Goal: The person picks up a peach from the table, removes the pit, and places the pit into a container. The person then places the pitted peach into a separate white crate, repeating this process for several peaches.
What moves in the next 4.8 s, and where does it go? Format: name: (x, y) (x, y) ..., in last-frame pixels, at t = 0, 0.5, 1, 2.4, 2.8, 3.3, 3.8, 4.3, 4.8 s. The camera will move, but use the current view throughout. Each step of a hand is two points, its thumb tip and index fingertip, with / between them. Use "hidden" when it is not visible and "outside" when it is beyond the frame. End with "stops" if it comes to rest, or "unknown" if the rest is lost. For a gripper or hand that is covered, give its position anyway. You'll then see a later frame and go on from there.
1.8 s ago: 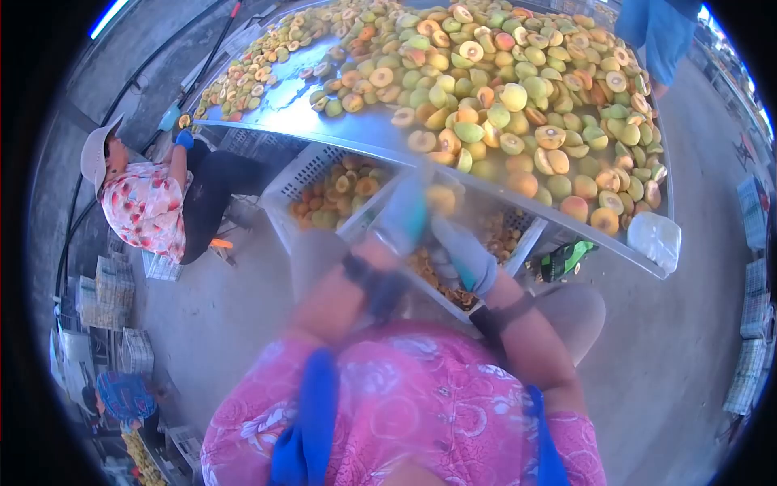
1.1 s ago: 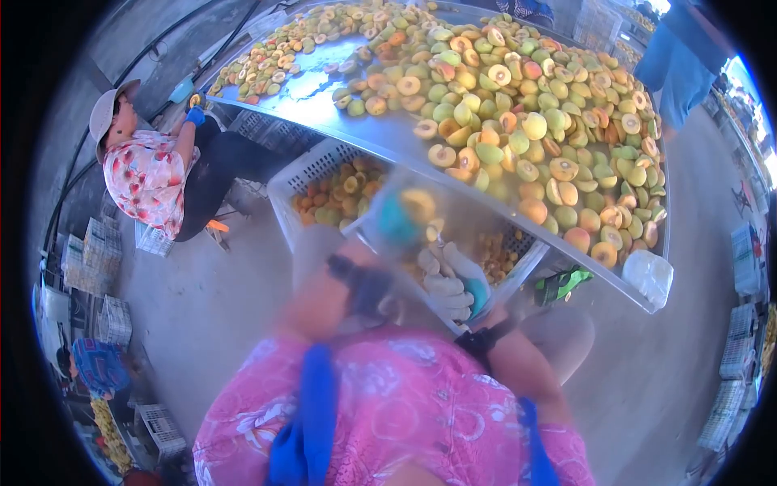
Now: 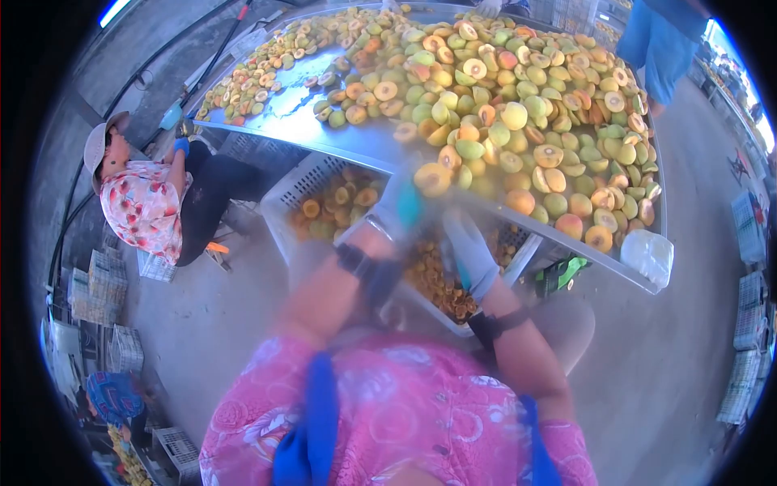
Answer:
metal pitting knife: (444, 233) (445, 223) hidden hidden (416, 235) (431, 229) (436, 224) (442, 230) (455, 221)
yellow peach half: (432, 179) (445, 197) (444, 201) (436, 217) (422, 213) hidden hidden hidden hidden
yellow peach half: (406, 131) (406, 131) (406, 131) (406, 131) (406, 131) (406, 131) (414, 133) (435, 191) (437, 190)
left hand: (423, 158)/(442, 163) (430, 180)/(447, 176) (436, 180)/(453, 182) (425, 187)/(438, 225) (405, 188)/(425, 209) (389, 141)/(379, 129) (417, 141)/(409, 128) (423, 191)/(440, 182) (416, 181)/(444, 179)
right hand: (450, 214)/(441, 222) (449, 217)/(439, 214) (455, 205)/(433, 236) (434, 237)/(417, 252) (424, 232)/(418, 252) (442, 226)/(422, 237) (447, 217)/(426, 231) (458, 223)/(438, 233) (470, 217)/(447, 232)

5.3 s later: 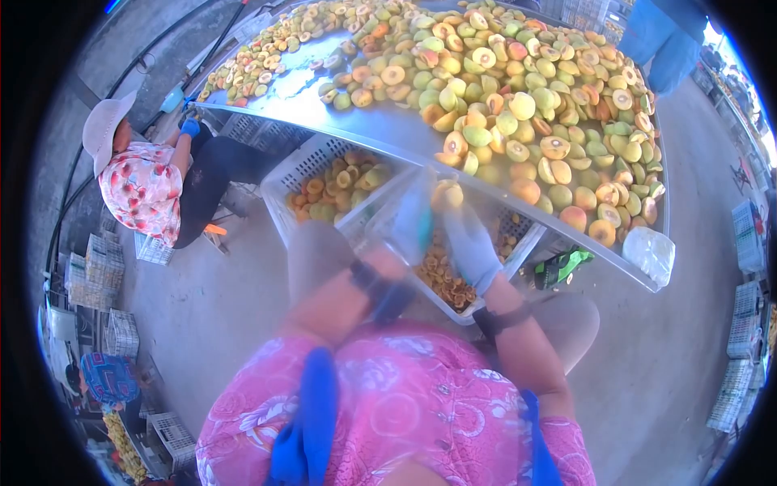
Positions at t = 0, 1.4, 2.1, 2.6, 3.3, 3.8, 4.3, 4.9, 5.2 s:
metal pitting knife: hidden hidden (440, 224) (457, 206) (453, 208) (456, 206) (457, 207) hidden hidden
yellow peach half: (447, 194) (445, 205) (374, 172) hidden hidden hidden hidden hidden hidden
yellow peach half: (448, 159) (448, 159) (448, 159) (453, 148) (438, 169) (452, 187) (456, 192) (447, 199) (444, 200)
left hand: (424, 179)/(444, 180) (434, 169)/(449, 197) (353, 144)/(382, 146) (453, 149)/(445, 146) (427, 156)/(440, 150) (435, 180)/(444, 175) (443, 181)/(456, 175) (431, 158)/(455, 185) (428, 162)/(455, 178)
right hand: (451, 211)/(445, 213) (439, 224)/(426, 233) (449, 225)/(439, 247) (476, 207)/(453, 221) (462, 214)/(445, 214) (462, 213)/(452, 212) (461, 209)/(448, 214) (449, 223)/(430, 232) (447, 216)/(427, 226)

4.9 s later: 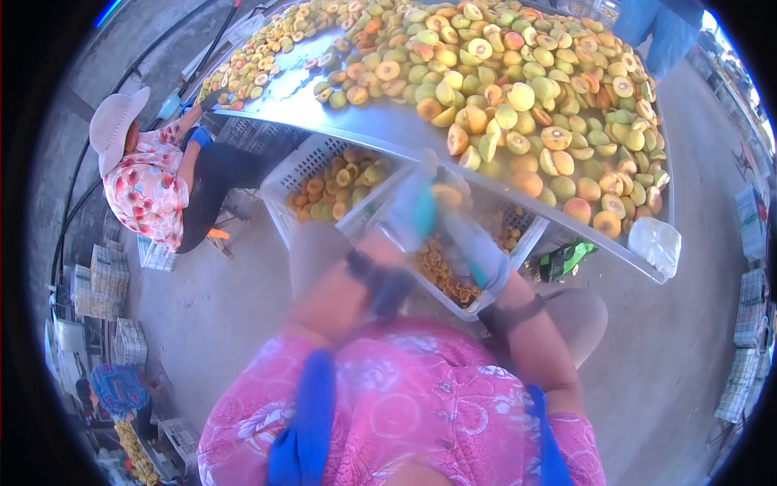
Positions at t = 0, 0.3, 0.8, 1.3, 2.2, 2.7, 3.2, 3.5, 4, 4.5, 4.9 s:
metal pitting knife: hidden hidden hidden (445, 216) (468, 191) (469, 197) hidden hidden hidden hidden hidden
orange peach half: (458, 139) (458, 139) (458, 139) (458, 139) (441, 145) (465, 177) (456, 183) (455, 185) (451, 192) (449, 189) (442, 201)
left hand: (429, 154)/(454, 181) (425, 159)/(454, 173) (431, 174)/(443, 204) (378, 136)/(381, 131) (455, 153)/(458, 142) (441, 164)/(462, 163) (436, 163)/(457, 170) (435, 161)/(457, 173) (437, 163)/(452, 175) (444, 168)/(460, 168) (433, 163)/(450, 198)
right hand: (450, 219)/(431, 229) (448, 213)/(428, 224) (447, 222)/(436, 244) (461, 216)/(441, 234) (477, 199)/(458, 212) (479, 196)/(462, 206) (464, 202)/(459, 208) (460, 203)/(457, 205) (451, 217)/(456, 212) (450, 213)/(438, 221) (443, 221)/(434, 240)

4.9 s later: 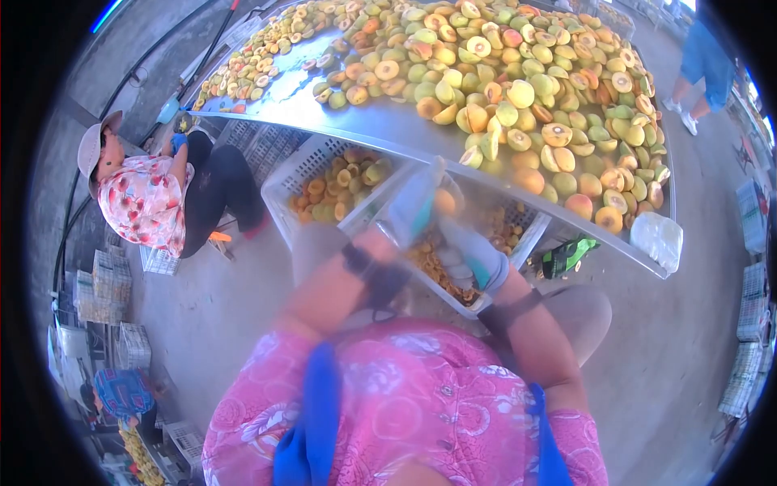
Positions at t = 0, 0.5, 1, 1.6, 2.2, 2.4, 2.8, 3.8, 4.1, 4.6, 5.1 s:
metal pitting knife: hidden hidden (422, 220) (422, 222) (441, 201) (447, 203) (442, 199) hidden hidden (451, 211) (452, 205)
orange peach half: (444, 200) (439, 206) (423, 199) (426, 203) hidden hidden hidden hidden hidden hidden hidden
orange-yellow peach half: (429, 107) (429, 107) (429, 107) (429, 107) (429, 107) (430, 106) (428, 136) (451, 190) (448, 203) hidden hidden
left hand: (434, 162)/(452, 197) (436, 171)/(447, 192) (404, 166)/(436, 185) (411, 177)/(435, 199) (421, 112)/(401, 92) (432, 111)/(415, 92) (435, 131)/(444, 127) (435, 153)/(462, 179) (437, 161)/(453, 200) (351, 131)/(359, 132) (432, 115)/(424, 108)
right hand: (445, 220)/(436, 240) (436, 222)/(427, 243) (441, 216)/(432, 242) (431, 223)/(423, 246) (453, 201)/(435, 219) (455, 203)/(440, 221) (448, 198)/(436, 207) (459, 204)/(450, 227) (451, 221)/(444, 241) (469, 218)/(456, 239) (466, 208)/(446, 222)

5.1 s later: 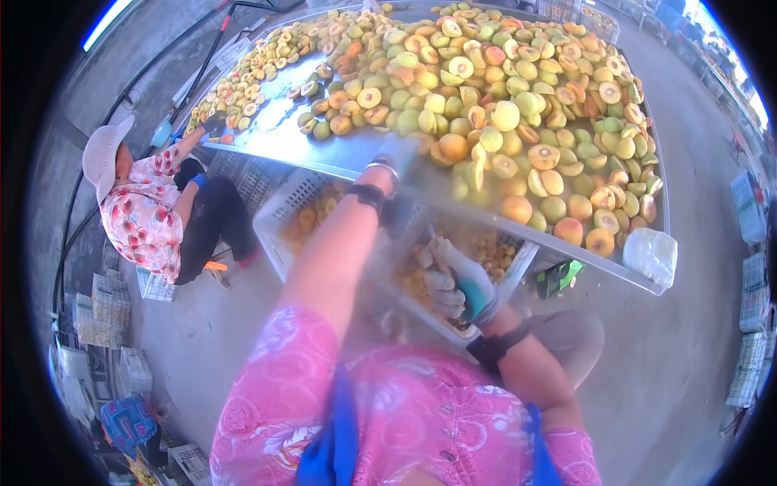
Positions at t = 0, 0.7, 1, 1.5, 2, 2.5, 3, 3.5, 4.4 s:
metal pitting knife: (435, 245) (450, 229) (460, 228) hidden hidden hidden (427, 262) (428, 243) hidden
yellow peach half: (421, 142) (442, 207) (457, 218) (448, 222) (443, 230) (436, 244) (369, 218) hidden hidden
pale yellow peach half: hidden (412, 142) (412, 142) (412, 142) (412, 142) (412, 142) (412, 142) (418, 137) (420, 225)
left hand: (417, 143)/(409, 135) (435, 202)/(441, 188) (437, 204)/(456, 196) (430, 201)/(450, 202) (424, 194)/(451, 213) (425, 206)/(447, 238) (367, 190)/(388, 189) (426, 141)/(407, 134) (409, 217)/(418, 207)
right hand: (448, 248)/(429, 263) (454, 235)/(446, 238) (463, 229)/(452, 237) (451, 232)/(440, 239) (444, 240)/(435, 265) (436, 253)/(429, 278) (438, 261)/(423, 276) (439, 245)/(422, 262) (417, 250)/(417, 259)

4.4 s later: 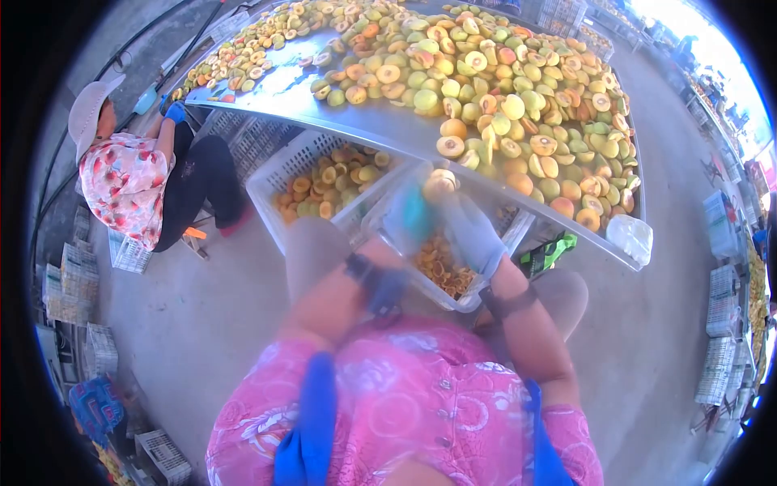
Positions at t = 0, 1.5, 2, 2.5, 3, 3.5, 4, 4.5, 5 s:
metal pitting knife: hidden hidden (427, 231) (453, 221) (465, 204) (441, 205) hidden hidden hidden
pale yellow peach half: (439, 186) (436, 222) (418, 200) hidden hidden hidden hidden hidden hidden
pale yellow peach half: (450, 146) (450, 146) (450, 146) (448, 148) (456, 154) (447, 180) (443, 194) (440, 207) (407, 193)
left hand: (430, 177)/(436, 172) (440, 187)/(445, 221) (402, 174)/(430, 190) (441, 146)/(431, 120) (458, 147)/(453, 138) (431, 169)/(441, 170) (419, 180)/(437, 182) (417, 170)/(442, 199) (426, 183)/(435, 222)
right hand: (448, 199)/(441, 211) (427, 236)/(416, 251) (433, 225)/(423, 245) (456, 218)/(454, 230) (473, 200)/(457, 208) (451, 203)/(438, 217) (438, 209)/(427, 216) (430, 230)/(420, 244) (427, 233)/(419, 252)

